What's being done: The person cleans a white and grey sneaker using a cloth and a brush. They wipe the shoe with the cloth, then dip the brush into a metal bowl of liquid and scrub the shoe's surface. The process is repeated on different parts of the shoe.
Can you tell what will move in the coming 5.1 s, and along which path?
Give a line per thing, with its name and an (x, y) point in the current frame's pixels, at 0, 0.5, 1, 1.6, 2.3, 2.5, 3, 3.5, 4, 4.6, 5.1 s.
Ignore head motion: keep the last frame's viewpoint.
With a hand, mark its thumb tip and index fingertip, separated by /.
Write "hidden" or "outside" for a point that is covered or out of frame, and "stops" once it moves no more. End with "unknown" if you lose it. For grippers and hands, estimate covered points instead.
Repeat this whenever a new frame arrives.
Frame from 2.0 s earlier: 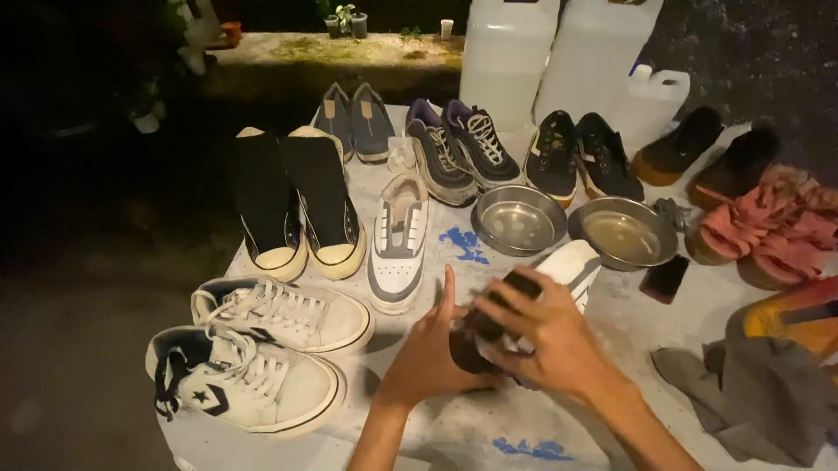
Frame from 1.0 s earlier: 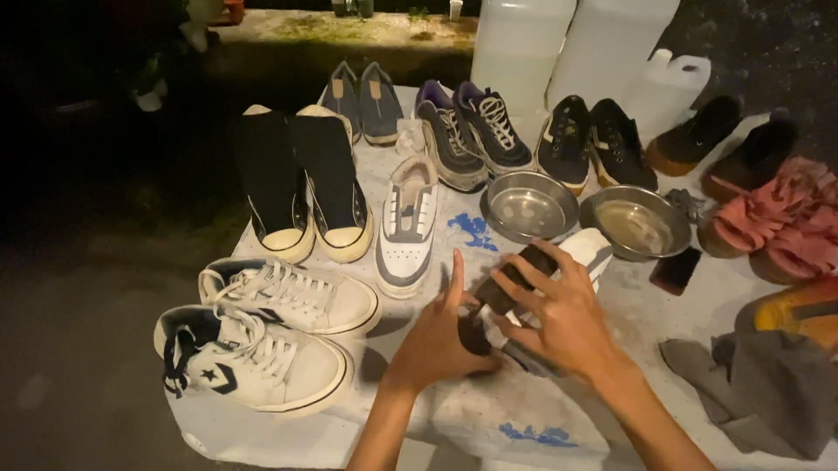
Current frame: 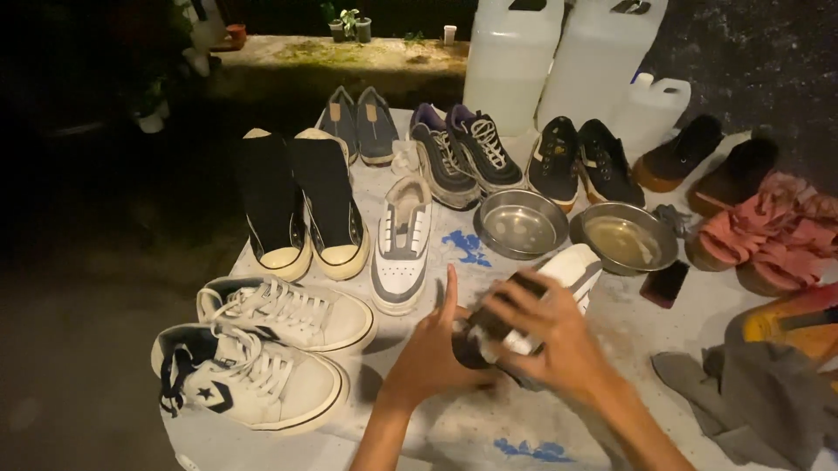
dark scrubbing brush: (507, 306) (528, 280) (518, 292) (542, 275) (581, 285) (550, 292) (569, 278) (567, 284) (571, 288) (568, 285) (586, 264)
right hand: (486, 344)/(482, 295) (506, 305)/(502, 271) (503, 330)/(494, 287) (526, 309)/(518, 266) (542, 311)/(539, 270) (528, 329)/(526, 284) (545, 308)/(549, 265) (544, 320)/(544, 276) (546, 323)/(548, 279) (547, 323)/(550, 278) (571, 287)/(575, 249)

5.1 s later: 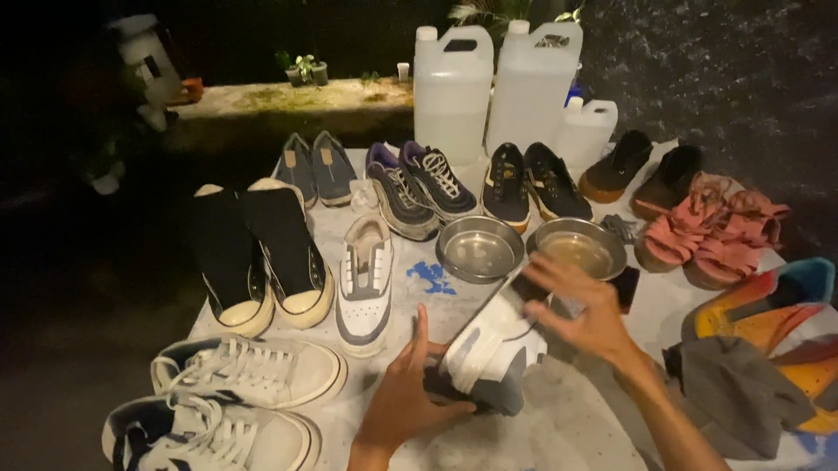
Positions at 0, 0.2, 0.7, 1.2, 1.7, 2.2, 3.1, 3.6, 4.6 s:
white and grey sneaker: (496, 344) (498, 344) (497, 339) (497, 335) (500, 333) (502, 324) (503, 333) (496, 335) (492, 343)
dark scrubbing brush: (538, 285) (531, 266) (517, 237) (471, 243) (465, 245) (478, 254) stops
grey cloth: (732, 394) (732, 394) (732, 394) (732, 394) (732, 394) (732, 394) (684, 352) (581, 304) (574, 309)
left hand: (480, 408)/(417, 305) (480, 406)/(415, 305) (479, 415)/(418, 305) (478, 414)/(419, 305) (478, 411)/(420, 307) (476, 414)/(435, 319) (490, 405)/(400, 319) (474, 400)/(403, 322) (470, 394)/(411, 321)
right hand: (528, 309)/(527, 271) (516, 293)/(516, 256) (504, 249)/(504, 219) (462, 257)/(466, 235) (452, 258)/(462, 238) (674, 294)/(686, 265) (663, 311)/(681, 292) (548, 254)/(544, 239) (512, 284)/(507, 270)

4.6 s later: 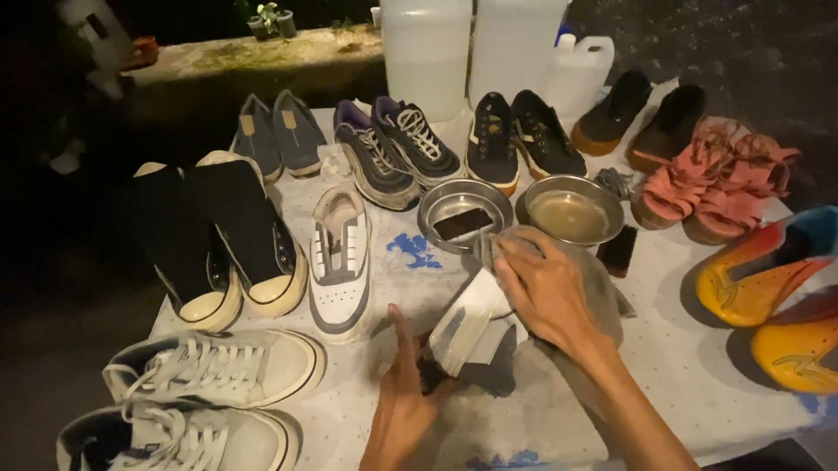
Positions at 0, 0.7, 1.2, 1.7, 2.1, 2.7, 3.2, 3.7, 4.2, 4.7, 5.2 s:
white and grey sneaker: (481, 324) (477, 328) (480, 338) (470, 337) (469, 334) (462, 327) (466, 318) (491, 303) (488, 319) (466, 349) (514, 300)
grey cloth: (570, 288) (557, 316) (521, 311) (489, 312) (464, 327) (469, 317) (450, 331) (608, 355) (636, 358) (603, 367) (612, 382)
left hand: (459, 379)/(390, 307) (459, 378)/(397, 303) (474, 393)/(437, 319) (487, 398)/(387, 310) (469, 387)/(380, 314) (473, 392)/(378, 316) (461, 393)/(375, 318) (518, 380)/(395, 306) (516, 397)/(384, 323) (424, 415)/(348, 236) (477, 295)/(405, 192)
right hand: (500, 262)/(494, 245) (486, 292)/(493, 236) (488, 298)/(474, 274) (468, 333)/(454, 305) (447, 372)/(425, 346) (466, 366)/(456, 373) (489, 380)/(464, 370) (667, 348)/(720, 282) (726, 321)/(706, 316) (605, 310)/(615, 274) (604, 307)/(594, 285)

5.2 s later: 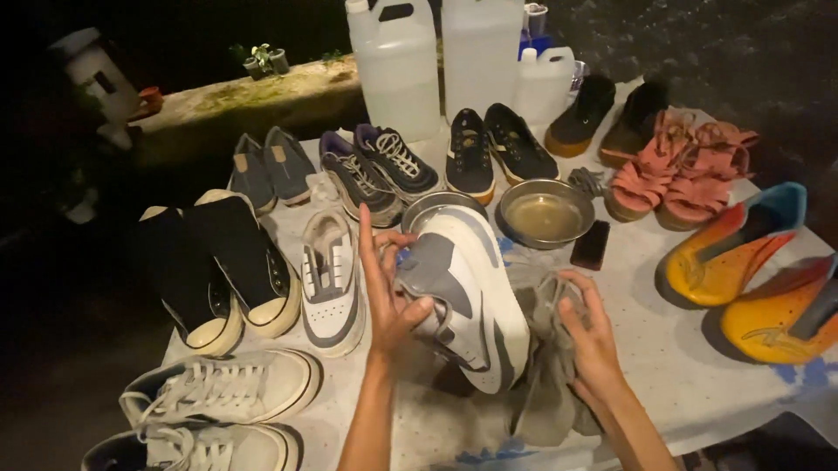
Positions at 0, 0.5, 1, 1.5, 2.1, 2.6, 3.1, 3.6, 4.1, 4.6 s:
white and grey sneaker: (463, 296) (498, 301) (465, 297) (455, 313) (443, 321) (465, 325) (466, 307) (442, 309) (431, 300) (437, 279)
grey cloth: (550, 360) (554, 370) (563, 356) (616, 333) (508, 343) (532, 329) (533, 350) (513, 316) (494, 366) (483, 348)
left hand: (424, 293)/(362, 209) (505, 319)/(392, 219) (454, 279)/(387, 209) (451, 324)/(366, 234) (469, 348)/(362, 256) (494, 357)/(365, 285) (474, 345)/(357, 281) (457, 341)/(344, 276) (424, 310)/(333, 251) (434, 293)/(347, 240)
right hand: (562, 296)/(556, 277) (571, 293)/(559, 306) (544, 376)/(556, 340) (619, 317)/(635, 288) (526, 285)/(471, 259) (547, 317)/(496, 275) (536, 345)/(501, 323) (483, 333)/(478, 297) (469, 396)/(462, 379) (467, 333)/(449, 303)

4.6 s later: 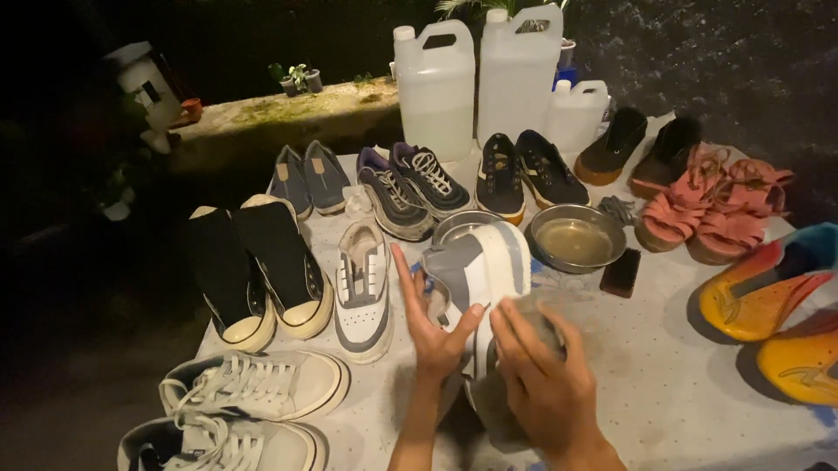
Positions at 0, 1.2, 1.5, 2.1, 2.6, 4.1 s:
white and grey sneaker: (479, 290) (463, 307) (460, 298) (462, 306) (461, 304) (463, 311)
grey cloth: (524, 360) (518, 389) (502, 361) (512, 375) (515, 407) (551, 400)
left hand: (477, 304)/(394, 248) (453, 302)/(396, 253) (455, 299)/(395, 250) (452, 290)/(396, 251) (447, 282)/(389, 250) (442, 279)/(383, 250)
right hand: (509, 344)/(491, 314) (517, 408)/(501, 393) (491, 356)/(483, 320) (516, 356)/(499, 341) (511, 409)/(493, 403) (612, 364)/(602, 342)

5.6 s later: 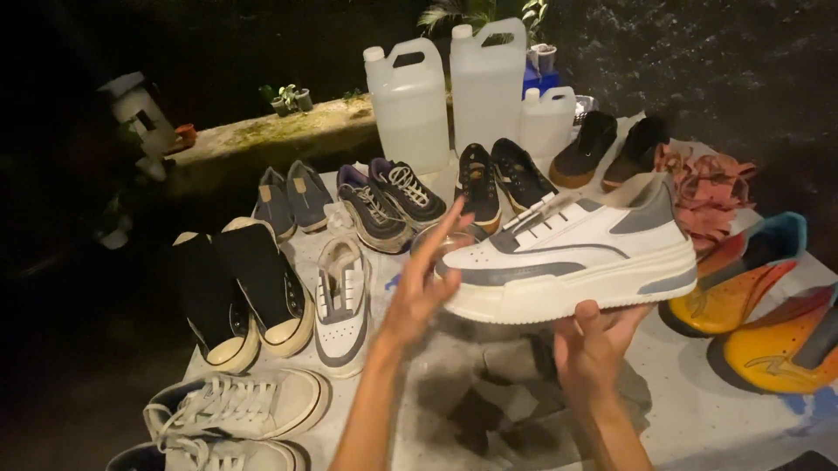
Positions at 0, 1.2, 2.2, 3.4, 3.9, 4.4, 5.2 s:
white and grey sneaker: (570, 259) (477, 277) (459, 309) (471, 323) (469, 333) (459, 345) (426, 350)
grey cloth: (517, 399) (517, 399) (492, 346) (549, 366) (541, 398) (509, 438) (494, 434)
left hand: (462, 259)/(456, 197) (390, 311)/(368, 276) (425, 312)/(374, 269) (420, 304)/(383, 264) (406, 314)/(381, 275) (368, 333)/(385, 226) (325, 314)/(359, 212)
right hand: (588, 302)/(648, 259) (525, 377)/(579, 296) (462, 355)/(464, 337) (566, 355)/(536, 343) (545, 398)/(544, 358) (529, 425)/(526, 374) outside/(481, 432)

